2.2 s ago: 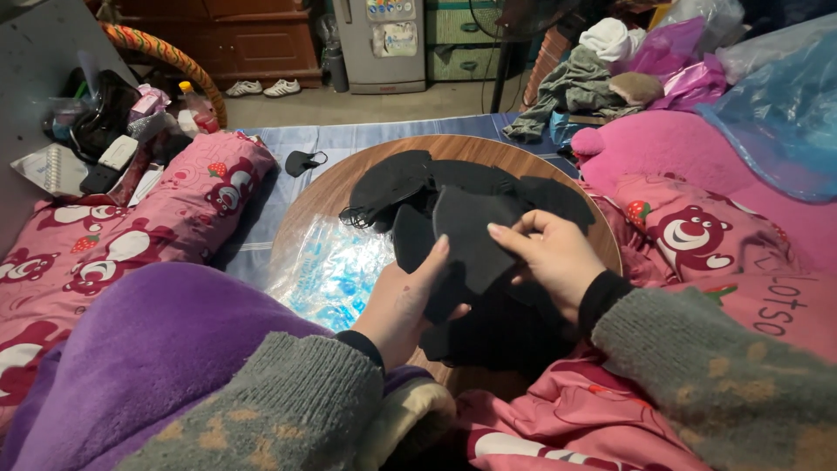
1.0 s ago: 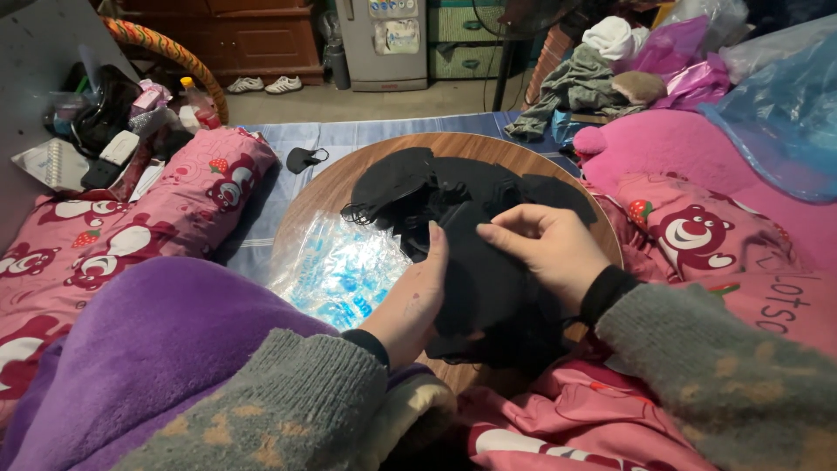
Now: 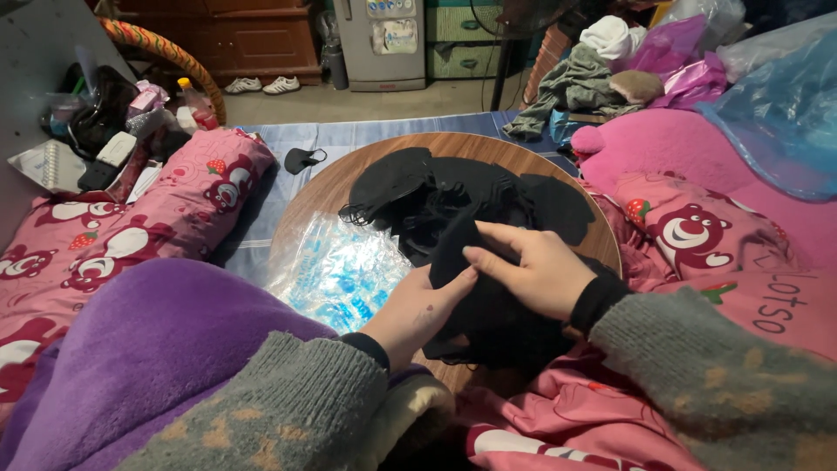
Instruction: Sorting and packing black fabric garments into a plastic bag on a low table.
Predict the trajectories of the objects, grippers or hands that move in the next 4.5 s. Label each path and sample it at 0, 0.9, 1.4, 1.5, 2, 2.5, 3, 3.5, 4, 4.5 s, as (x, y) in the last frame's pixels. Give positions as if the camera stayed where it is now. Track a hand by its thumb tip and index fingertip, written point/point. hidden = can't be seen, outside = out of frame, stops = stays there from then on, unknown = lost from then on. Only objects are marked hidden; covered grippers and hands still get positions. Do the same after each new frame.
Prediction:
stack of black face masks: (464, 268) (439, 251) (398, 239) (400, 239) (406, 241) (415, 247) (422, 248) (444, 261) (458, 279) (465, 272)
black face mask: hidden hidden hidden hidden (506, 258) (506, 258) (512, 258) (509, 219) (470, 266) (468, 269)
left hand: (491, 265)/(481, 287) (422, 220)/(433, 251) (380, 215)/(404, 242) (381, 217)/(405, 244) (388, 217)/(411, 246) (403, 217)/(421, 247) (411, 218)/(422, 249) (439, 218)/(451, 260) (411, 205)/(472, 247) (478, 248)/(476, 265)
right hand: (476, 247)/(472, 224) (490, 267)/(489, 253) (508, 281)/(522, 239) (507, 282)/(524, 240) (509, 285)/(525, 236) (505, 284)/(503, 230) (511, 248)/(519, 238) (540, 183)/(538, 181) (481, 236)/(479, 232) (479, 234)/(470, 216)

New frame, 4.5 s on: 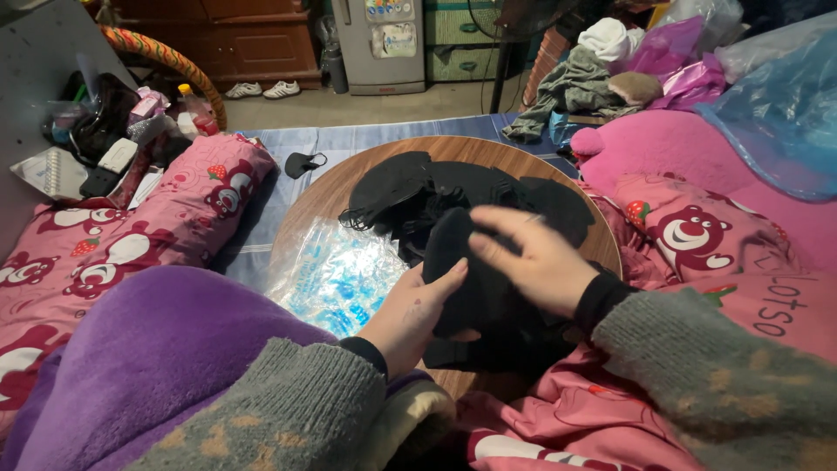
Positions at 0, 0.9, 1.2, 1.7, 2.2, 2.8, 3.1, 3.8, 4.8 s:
stack of black face masks: (464, 275) (457, 262) (431, 245) (401, 239) (408, 243) (415, 245) (416, 247) (444, 272) (455, 258)
black face mask: hidden hidden hidden (506, 259) (506, 255) (506, 266) (511, 252) (462, 255) (457, 258)
left hand: (477, 251)/(475, 268) (455, 233)/(454, 277) (403, 212)/(430, 253) (384, 212)/(410, 248) (389, 213)/(417, 251) (392, 229)/(412, 262) (402, 222)/(424, 258) (394, 207)/(468, 247) (453, 233)/(460, 260)
right hand: (478, 237)/(469, 219) (468, 270)/(468, 203) (494, 250)/(493, 228) (507, 284)/(513, 230) (505, 285)/(514, 223) (491, 236)/(501, 250) (507, 242)/(518, 239) (489, 239)/(480, 237) (500, 243)/(497, 220)

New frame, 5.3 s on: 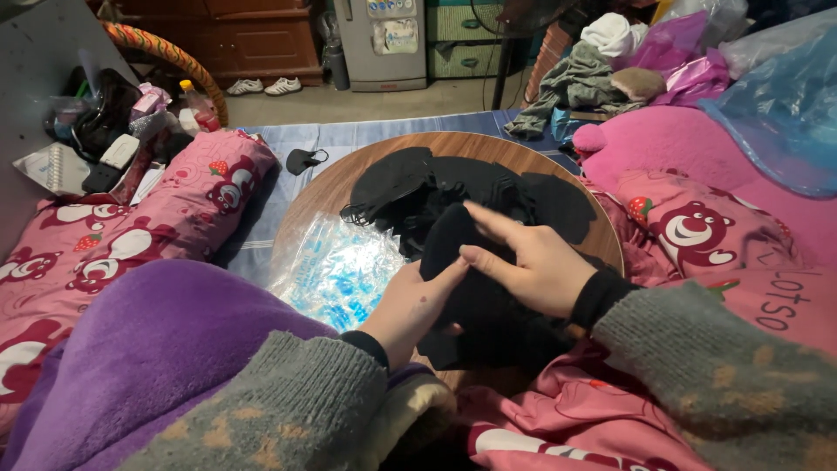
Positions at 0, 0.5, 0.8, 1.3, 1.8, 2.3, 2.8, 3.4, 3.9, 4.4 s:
stack of black face masks: (460, 264) (462, 269) (433, 234) (365, 215) (373, 218) (371, 222) (417, 240) (431, 250) (438, 253) (455, 269)
thick pile of black face masks: hidden hidden (466, 310) (466, 310) (457, 298) (518, 236) (531, 242) (537, 259) stops
black face mask: hidden hidden hidden hidden hidden hidden hidden (535, 248) (542, 244) (484, 259)
left hand: (480, 251)/(471, 273) (470, 253)/(469, 292) (411, 199)/(431, 242) (336, 190)/(366, 218) (353, 196)/(377, 224) (348, 193)/(372, 224) (402, 210)/(419, 247) (419, 211)/(435, 250) (431, 207)/(446, 254) (438, 205)/(475, 256)
right hand: (467, 247)/(462, 199) (457, 258)/(445, 202) (494, 243)/(491, 213) (464, 291)/(496, 242) (463, 312)/(484, 243) (524, 231)/(543, 210) (550, 229)/(566, 226) (523, 259)/(553, 222) (538, 195)/(551, 194) (488, 216)/(491, 214)

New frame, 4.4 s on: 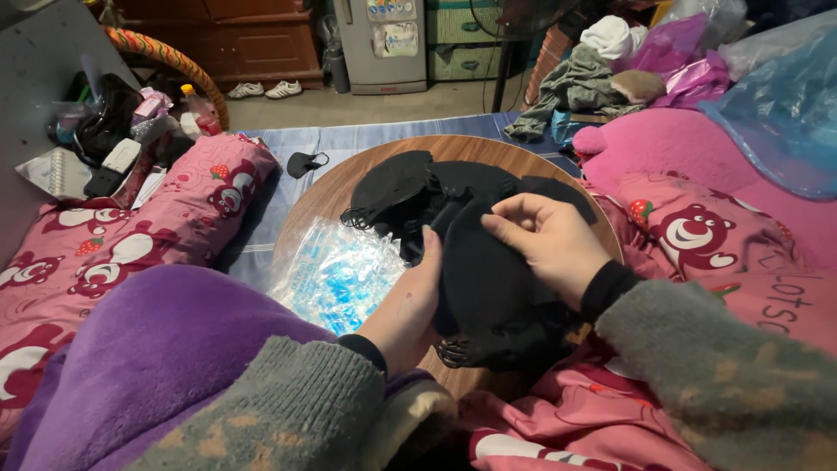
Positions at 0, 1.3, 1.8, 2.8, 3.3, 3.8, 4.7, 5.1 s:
stack of black face masks: (455, 272) (442, 244) (452, 247) (431, 236) (430, 238) (444, 249) (445, 255) (448, 256)
black face mask: (484, 262) (447, 244) hidden hidden hidden hidden hidden hidden
left hand: (437, 208)/(475, 258) (440, 220)/(451, 242) (464, 232)/(466, 246) (445, 224)/(463, 244) (442, 224)/(460, 240) (439, 228)/(453, 247) (445, 234)/(451, 254) (449, 237)/(452, 256)
right hand: (488, 219)/(491, 216) (503, 236)/(507, 221) (480, 241)/(486, 209) (472, 260)/(457, 251) (470, 267)/(455, 258) (518, 232)/(534, 217) (531, 265)/(556, 240) (542, 244)/(559, 234)

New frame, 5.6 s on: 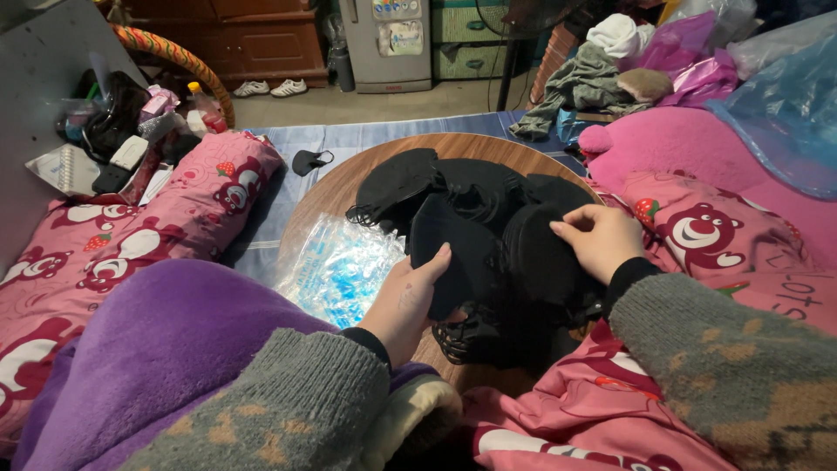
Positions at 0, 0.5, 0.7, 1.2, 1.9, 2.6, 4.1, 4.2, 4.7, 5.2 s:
stack of black face masks: (454, 254) (455, 255) (456, 255) (447, 257) (475, 268) (470, 272) (443, 251) (443, 251) (448, 255) (449, 258)
black face mask: (545, 249) (546, 239) (540, 230) (513, 220) (478, 264) hidden hidden hidden hidden hidden
left hand: (457, 231)/(458, 252) (458, 232)/(461, 254) (458, 235)/(461, 257) (461, 237)/(467, 260) (495, 250)/(492, 268) (482, 264)/(473, 292) (447, 209)/(447, 246) (449, 209)/(447, 247) (454, 217)/(452, 253) (456, 223)/(453, 260)
right hand: (555, 227)/(565, 220) (558, 208)/(565, 201) (553, 196)/(563, 189) (531, 183)/(540, 180) (479, 236)/(492, 232) (451, 258)/(445, 216) (529, 274)/(550, 231) (528, 274)/(548, 232) (535, 259)/(559, 239) (551, 206)/(561, 218)

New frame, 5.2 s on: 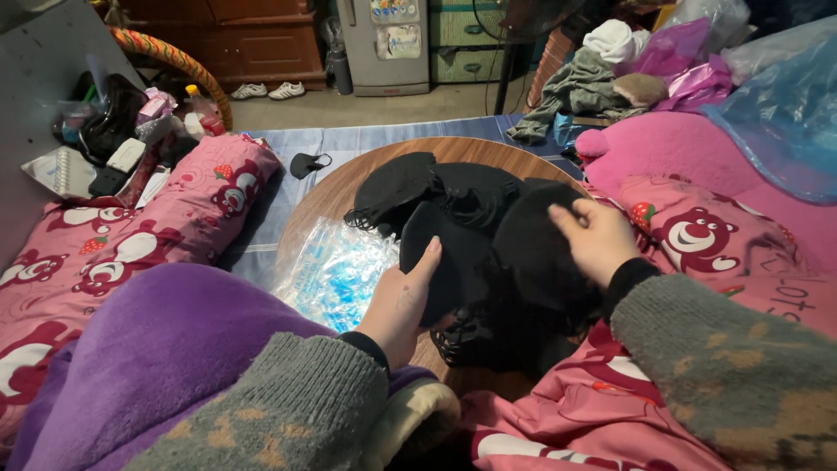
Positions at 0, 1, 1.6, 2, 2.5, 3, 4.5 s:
stack of black face masks: (446, 260) (460, 272) (470, 269) (468, 271) (459, 261) (450, 251) (492, 260)
black face mask: (540, 243) (471, 263) (471, 267) hidden hidden hidden hidden
left hand: (453, 225)/(450, 262) (389, 201)/(461, 237) (481, 248)/(484, 270) (484, 251)/(480, 273) (469, 234)/(464, 266) (453, 237)/(449, 264) (357, 318)/(364, 331)
right hand: (547, 209)/(557, 221) (483, 234)/(491, 230) (480, 237)/(489, 235) (471, 238)/(468, 227) (472, 287)/(471, 246) (489, 255)/(492, 214) (506, 230)/(495, 233)

